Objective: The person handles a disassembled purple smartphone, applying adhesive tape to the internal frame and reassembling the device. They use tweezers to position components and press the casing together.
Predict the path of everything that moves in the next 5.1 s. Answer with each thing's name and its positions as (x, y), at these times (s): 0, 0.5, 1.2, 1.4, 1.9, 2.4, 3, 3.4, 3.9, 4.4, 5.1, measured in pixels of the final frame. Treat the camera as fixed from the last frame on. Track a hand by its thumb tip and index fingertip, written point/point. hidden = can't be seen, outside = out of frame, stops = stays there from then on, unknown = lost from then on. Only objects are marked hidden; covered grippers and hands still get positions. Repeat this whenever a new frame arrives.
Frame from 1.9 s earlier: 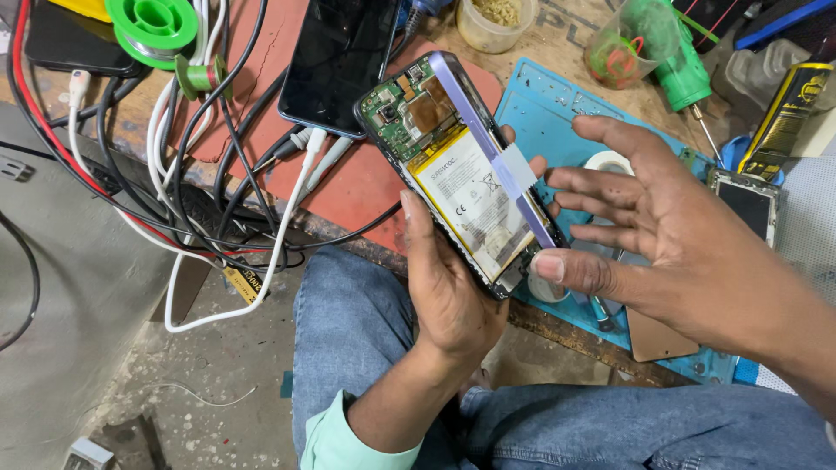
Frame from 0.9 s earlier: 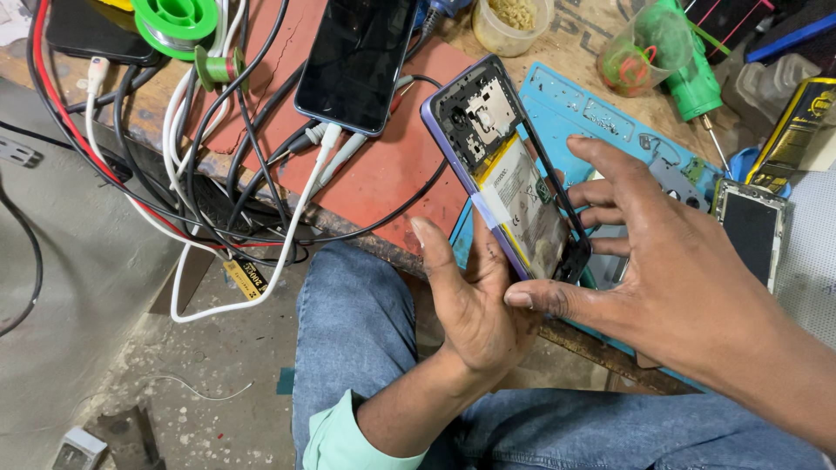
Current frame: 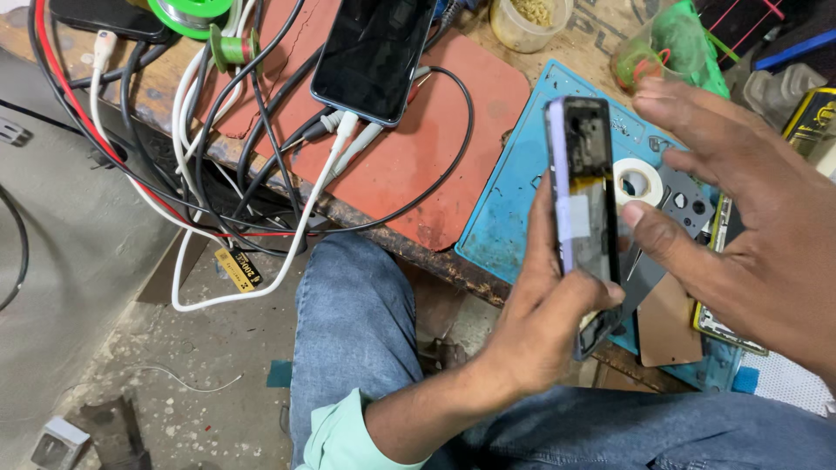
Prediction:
disassembled purple smartphone: (587, 222) (652, 261) (681, 309) (672, 310) (674, 309) (688, 297) (582, 294) (543, 306) (520, 284) (500, 269) (496, 254)
left hand: (600, 295)/(564, 171) (648, 315)/(643, 204) (649, 287)/(675, 326) (634, 275)/(659, 305) (634, 271)/(668, 284) (633, 279)/(664, 284) (552, 213)/(551, 250) (522, 196)/(552, 222) (483, 176)/(511, 206) (383, 158)/(463, 152) (377, 172)/(469, 123)
right hand: (627, 209)/(645, 104) (676, 160)/(630, 144) (703, 175)/(693, 187) (697, 184)/(685, 189) (705, 177)/(690, 187) (733, 152)/(714, 169) (668, 184)/(630, 194) (629, 222)/(612, 226) (583, 259)/(564, 256) (569, 274)/(554, 272) (566, 266)/(572, 249)

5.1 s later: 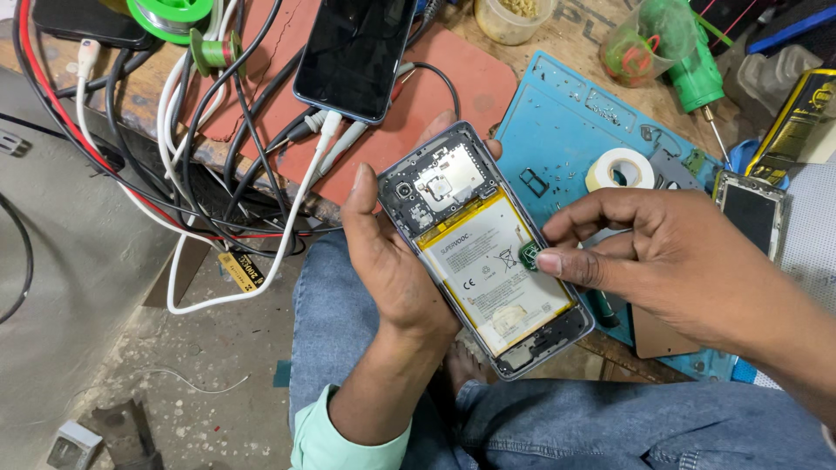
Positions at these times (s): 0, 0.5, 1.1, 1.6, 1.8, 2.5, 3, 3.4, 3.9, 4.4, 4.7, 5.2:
disassembled purple smartphone: (485, 251) (502, 250) (544, 272) (567, 286) (568, 288) (563, 289) (544, 283) (447, 146) (476, 103) (458, 118) stops
roll of white foam tape with yellow backing: (620, 175) (620, 175) (620, 175) (620, 175) (620, 175) (620, 175) (620, 175) (620, 175) (628, 169) (650, 136) (634, 119) (591, 182)
left hand: (361, 174)/(451, 122) (378, 195)/(468, 136) (441, 213)/(532, 166) (499, 217)/(582, 183) (509, 219)/(592, 186) (483, 195)/(583, 170) (445, 177)/(549, 153) (320, 26)/(450, 41) outside (515, 67)/outside (536, 88)/(465, 22) (591, 236)/(556, 164)
right hand: (556, 260)/(563, 244) (570, 258)/(578, 243) (577, 244)/(606, 249) (592, 245)/(620, 234) (595, 247)/(616, 232) (596, 239)/(612, 201) (607, 197)/(615, 167) (610, 184)/(626, 165) (623, 205)/(632, 168) (639, 179)/(657, 148) (617, 176)/(646, 141) (631, 221)/(618, 157)

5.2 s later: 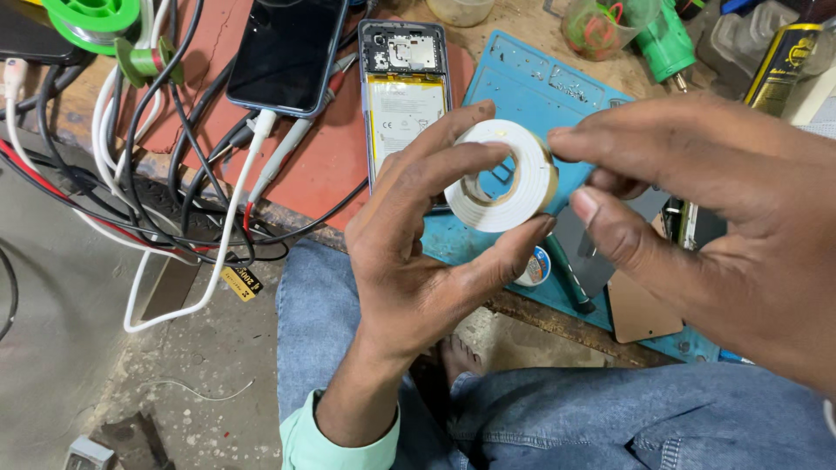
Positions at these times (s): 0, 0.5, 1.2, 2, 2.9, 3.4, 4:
roll of white foam tape with yellow backing: (502, 176) (514, 194) (511, 203) (493, 225) (508, 286) (534, 324) (475, 289)
left hand: (541, 227)/(492, 156) (546, 251)/(515, 196) (539, 259)/(512, 204) (522, 278)/(508, 231) (535, 337)/(525, 301) (542, 363)/(552, 354) (458, 292)/(484, 294)
right hand: (580, 207)/(560, 141) (584, 243)/(585, 193) (585, 247)/(588, 185) (563, 289)/(553, 238) (572, 340)/(577, 319) (570, 379)/(591, 375) (686, 315)/(671, 271)

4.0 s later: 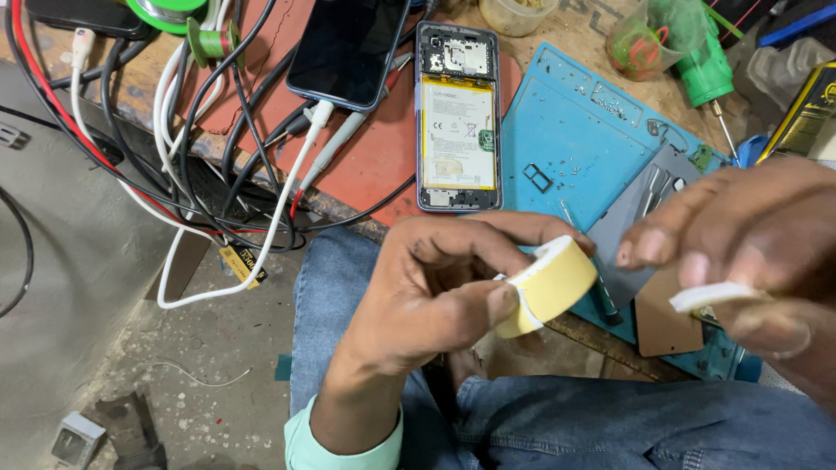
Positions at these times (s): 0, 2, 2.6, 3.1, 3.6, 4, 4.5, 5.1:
small piece of white foam tape: (716, 296) (817, 102) (758, 89) (742, 102) (723, 83) (790, 63) outside (603, 213)
yellow tape backing paper: hidden (817, 104) (758, 89) (737, 106) (737, 107) hidden hidden hidden
left hand: (502, 291)/(526, 296) outside (694, 77)/(703, 5) (728, 133)/(713, 104) (704, 136)/(699, 125) (528, 340)/(517, 309) (442, 299)/(440, 281) (598, 243)/(590, 200)
right hand: (745, 333)/(731, 288) outside/(834, 145) outside/(818, 131) (805, 154)/(787, 133) (754, 157)/(778, 74) outside/(822, 102) outside/(835, 131) (720, 207)/(643, 214)

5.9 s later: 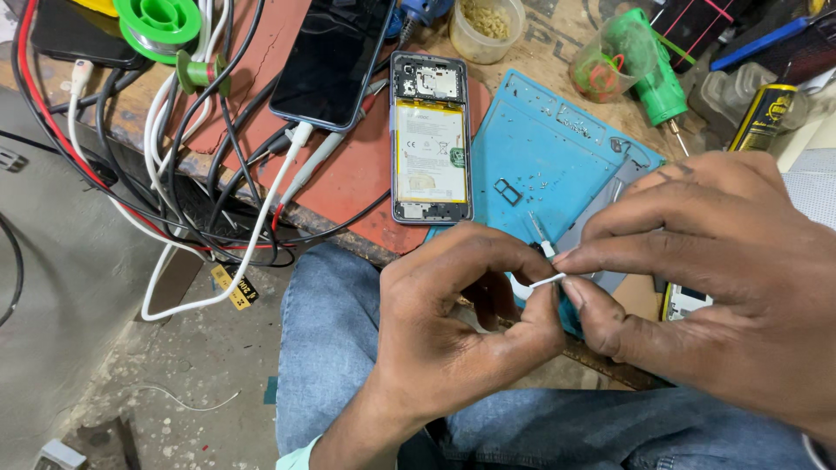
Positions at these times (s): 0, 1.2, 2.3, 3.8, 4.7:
small piece of white foam tape: (547, 279) (567, 286) (608, 146) hidden (634, 377)
left hand: (549, 292)/(540, 268) (557, 306)/(552, 291) (496, 233)/(531, 222) outside outside
right hand: (571, 305)/(576, 267) (577, 306)/(593, 276) (613, 252)/(634, 144) outside/(544, 448) (713, 412)/(697, 340)

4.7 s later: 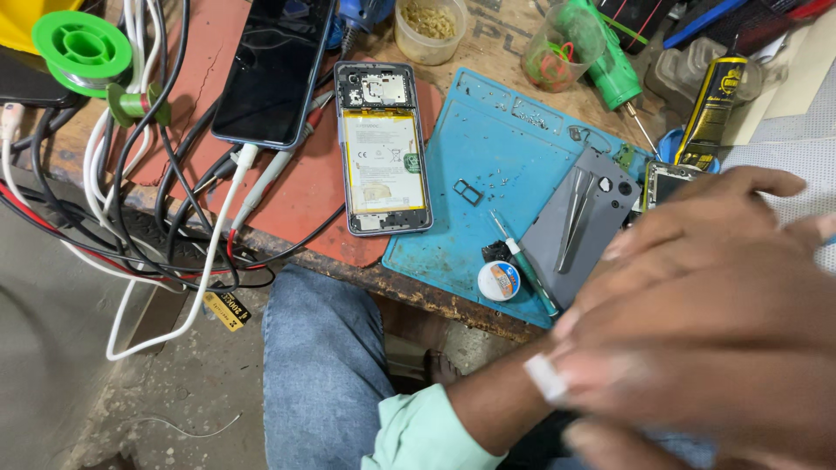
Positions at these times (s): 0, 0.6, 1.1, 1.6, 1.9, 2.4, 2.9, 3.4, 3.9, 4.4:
disassembled purple smartphone: (383, 149) (380, 145) (376, 148) (436, 154) (460, 197) (491, 232) (494, 247) (498, 240) (501, 250) (536, 264)
small piece of white foam tape: (545, 377) (649, 180) (741, 7) (525, 108) (545, 104) (569, 88) (574, 115) (562, 117) (584, 81) (573, 84)
left hand: (813, 233)/(770, 199) (425, 165)/(310, 95) (430, 179)/(309, 101) (475, 180)/(424, 124) (374, 197)/(473, 159) (410, 212)/(506, 208) (415, 216)/(515, 220) (420, 210)/(523, 213) (423, 213)/(522, 220) (459, 226)/(552, 236)

